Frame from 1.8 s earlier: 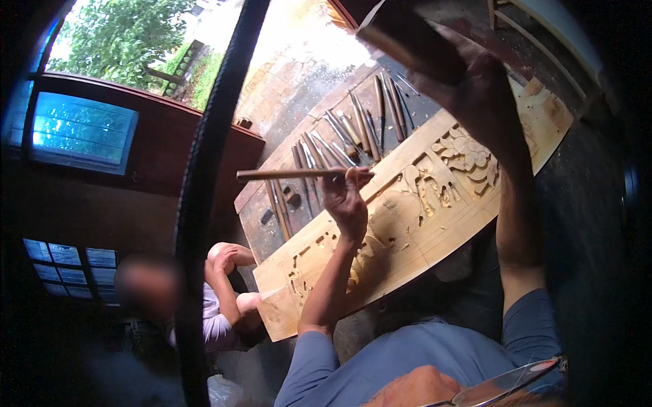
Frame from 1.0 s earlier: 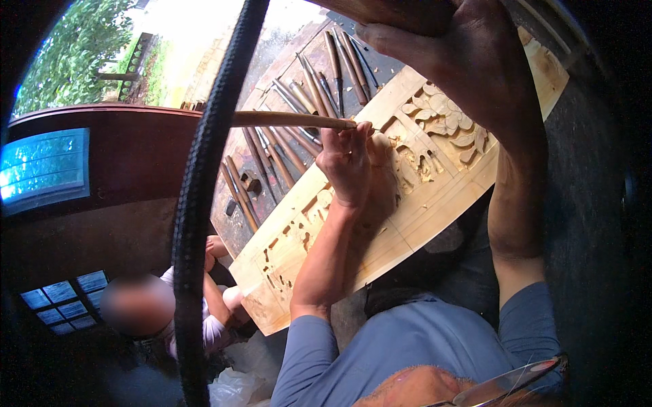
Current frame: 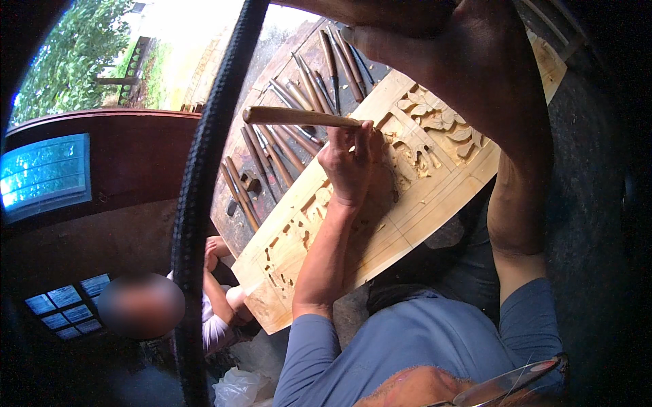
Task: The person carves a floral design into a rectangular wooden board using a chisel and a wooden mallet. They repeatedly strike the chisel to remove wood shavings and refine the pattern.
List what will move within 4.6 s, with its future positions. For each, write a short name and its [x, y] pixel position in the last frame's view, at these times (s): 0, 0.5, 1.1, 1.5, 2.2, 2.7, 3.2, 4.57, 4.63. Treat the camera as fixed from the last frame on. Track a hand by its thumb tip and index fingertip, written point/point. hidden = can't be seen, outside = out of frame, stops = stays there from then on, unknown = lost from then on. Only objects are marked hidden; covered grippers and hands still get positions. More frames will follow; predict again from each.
wood-handled carving chisel: [311, 119] [323, 105] [325, 106] [333, 108] [301, 125] [299, 123] [330, 81] [298, 117] [297, 118]
wooden mallet: [387, 12] [210, 63] [252, 87] [268, 36] outside [323, 12] [304, 12] hidden hidden
left hand: [365, 124]/[354, 123] [370, 122]/[358, 124] [371, 118]/[359, 126] [376, 121]/[365, 125] [351, 122]/[348, 118] [352, 123]/[349, 118] [365, 114]/[360, 113] [340, 121]/[338, 116] [344, 120]/[343, 116]
right hand: [373, 42]/outside [292, 10]/outside [259, 35]/[240, 14] outside [358, 10]/outside [365, 15]/outside [384, 11]/outside outside outside

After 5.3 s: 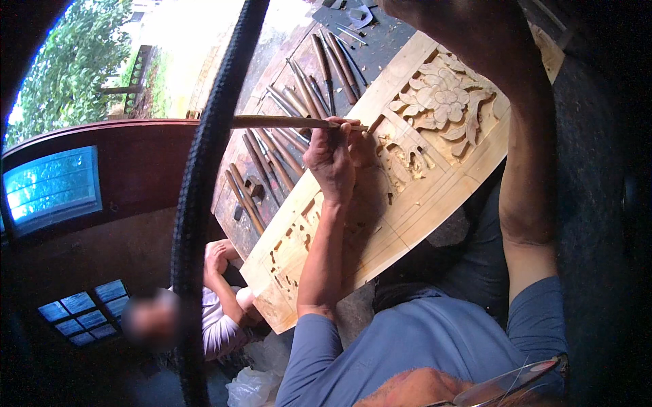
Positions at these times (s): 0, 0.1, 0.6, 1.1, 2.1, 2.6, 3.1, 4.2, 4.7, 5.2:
wood-handled carving chisel: [295, 122] [296, 121] [318, 75] [319, 78] [368, 63] [285, 144] [283, 126] [286, 131] stops
wooden mallet: hidden hidden hidden hidden outside [450, 63] [435, 50] [440, 60] [438, 64] [438, 67]
left hand: [345, 125]/[345, 121] [347, 124]/[347, 121] [354, 118]/[355, 113] [356, 116]/[356, 114] [371, 113]/[369, 114] [324, 152]/[325, 151] [330, 140]/[325, 145] stops
right hand: outside outside outside outside [359, 8]/outside [391, 41]/[387, 29] [387, 35]/[392, 36] [398, 27]/[405, 35] [395, 27]/[403, 36] [391, 28]/[399, 38]

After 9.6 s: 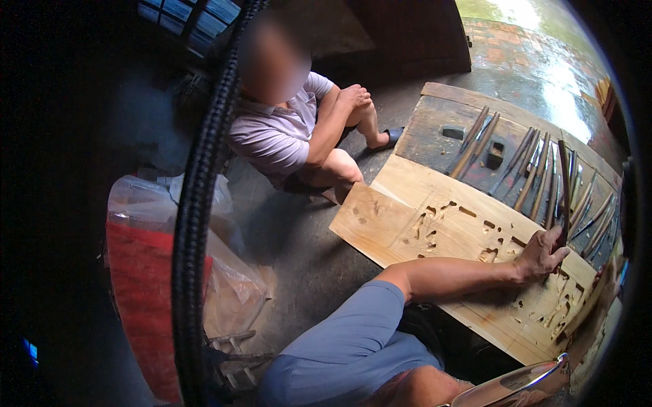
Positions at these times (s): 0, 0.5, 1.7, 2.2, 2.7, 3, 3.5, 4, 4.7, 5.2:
wood-handled carving chisel: [566, 199] [565, 202] [581, 220] [580, 220] [582, 222] [584, 229] [592, 234] [587, 240] [585, 215] [588, 228]
left hand: [565, 250]/[556, 244] [563, 250]/[558, 245] [581, 262]/[584, 257] [575, 268]/[575, 263] [574, 271]/[574, 264] [576, 273]/[576, 268] [579, 275]/[576, 270] [577, 273]/[576, 269] stops

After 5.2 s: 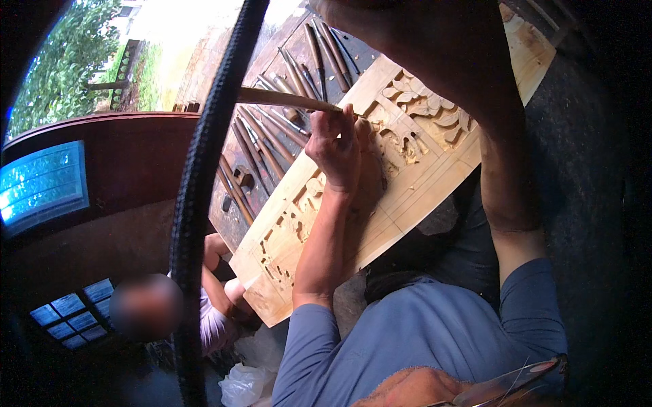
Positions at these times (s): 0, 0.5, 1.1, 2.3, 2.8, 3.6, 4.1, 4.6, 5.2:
wood-handled carving chisel: [297, 101] [300, 101] [297, 103] [342, 72] [357, 74] [293, 97] [290, 99] [291, 99] [317, 66]
wooden mallet: [357, 3] [325, 5] [287, 12] hidden hidden outside outside outside outside
left hand: [347, 110]/[339, 115] [349, 109]/[339, 115] [346, 112]/[339, 120] [363, 101]/[353, 105] [373, 113]/[365, 106] [342, 107]/[334, 107] [343, 107]/[337, 107] [345, 108]/[338, 108] [355, 107]/[347, 105]

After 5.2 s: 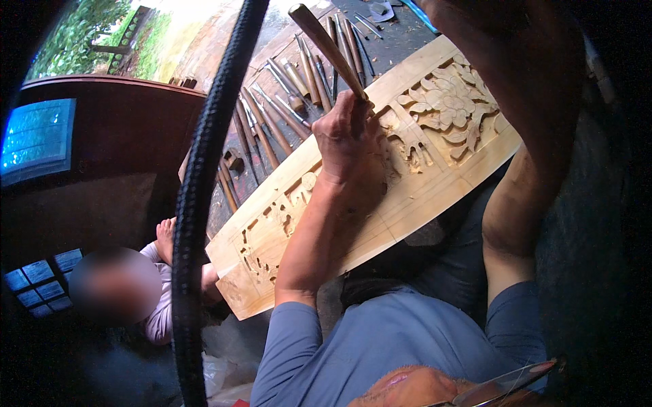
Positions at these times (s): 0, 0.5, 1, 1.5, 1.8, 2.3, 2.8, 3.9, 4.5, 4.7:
wood-handled carving chisel: [337, 59] [341, 54] [345, 56] [306, 91] [297, 91] [309, 87] [311, 86] [337, 81] [293, 96] [290, 104]
wooden mallet: [489, 12] outside [299, 6] outside [439, 3] [428, 7] [427, 7] [325, 2] outside outside
left hand: [367, 107]/[360, 103] [367, 104]/[359, 101] [367, 105]/[361, 101] [352, 106]/[350, 105] [347, 105]/[341, 107] [356, 108]/[349, 111] [357, 108]/[350, 111] [370, 112]/[359, 117] [347, 110]/[341, 109] [348, 110]/[343, 108]

